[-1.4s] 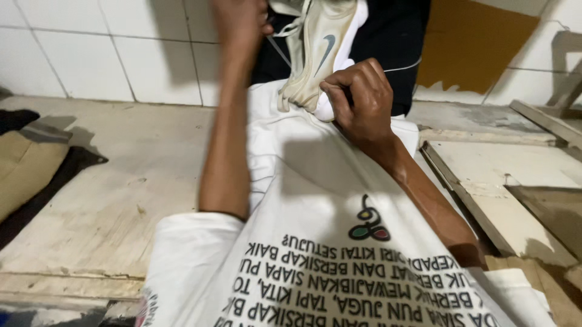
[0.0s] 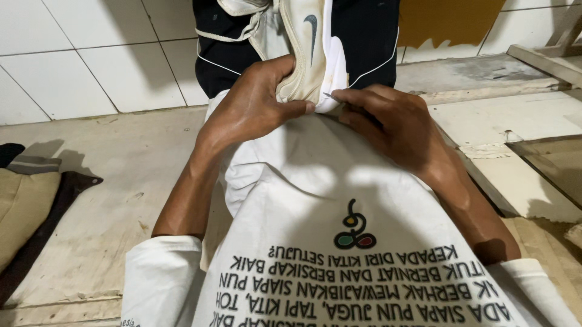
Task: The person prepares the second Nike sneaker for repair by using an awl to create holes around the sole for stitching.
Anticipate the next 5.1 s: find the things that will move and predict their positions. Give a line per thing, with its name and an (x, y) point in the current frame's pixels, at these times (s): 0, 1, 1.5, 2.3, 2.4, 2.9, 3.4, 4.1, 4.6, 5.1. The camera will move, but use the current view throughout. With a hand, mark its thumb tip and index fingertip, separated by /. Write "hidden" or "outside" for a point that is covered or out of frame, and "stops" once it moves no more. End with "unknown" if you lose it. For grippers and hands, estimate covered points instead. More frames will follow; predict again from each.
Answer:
white Nike sneaker: (305, 44) (303, 45) (308, 47) (307, 49) (305, 44) (304, 32) (308, 26) (301, 34) (308, 35) (305, 37)
stitching awl: (350, 104) (361, 104) (372, 110) (374, 101) (374, 99) (375, 93) (382, 91) (369, 101) (374, 100) (369, 98)
left hand: (314, 106)/(298, 94) (314, 105)/(290, 103) (326, 109)/(303, 109) (326, 110)/(322, 108) (329, 110)/(334, 103) (294, 120)/(303, 82) (274, 58)/(272, 68) (309, 81)/(316, 83) (312, 89)/(310, 101) (305, 93)/(307, 107)
right hand: (346, 116)/(337, 94) (350, 115)/(343, 94) (362, 112)/(356, 105) (348, 97)/(355, 107) (337, 97)/(352, 107) (359, 93)/(360, 90) (367, 96)/(372, 84) (357, 109)/(359, 99) (357, 103)/(358, 94) (359, 105)/(358, 83)

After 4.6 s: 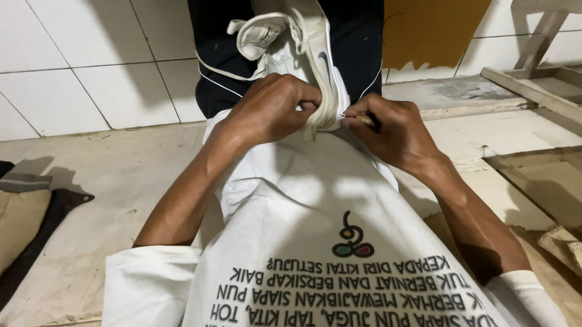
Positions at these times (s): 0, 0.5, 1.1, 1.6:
left hand: (306, 109)/(304, 120) (300, 113)/(302, 125) (305, 114)/(305, 126) (295, 112)/(296, 111)
right hand: (347, 122)/(348, 114) (349, 124)/(348, 104) (349, 126)/(340, 77) (342, 117)/(346, 80)

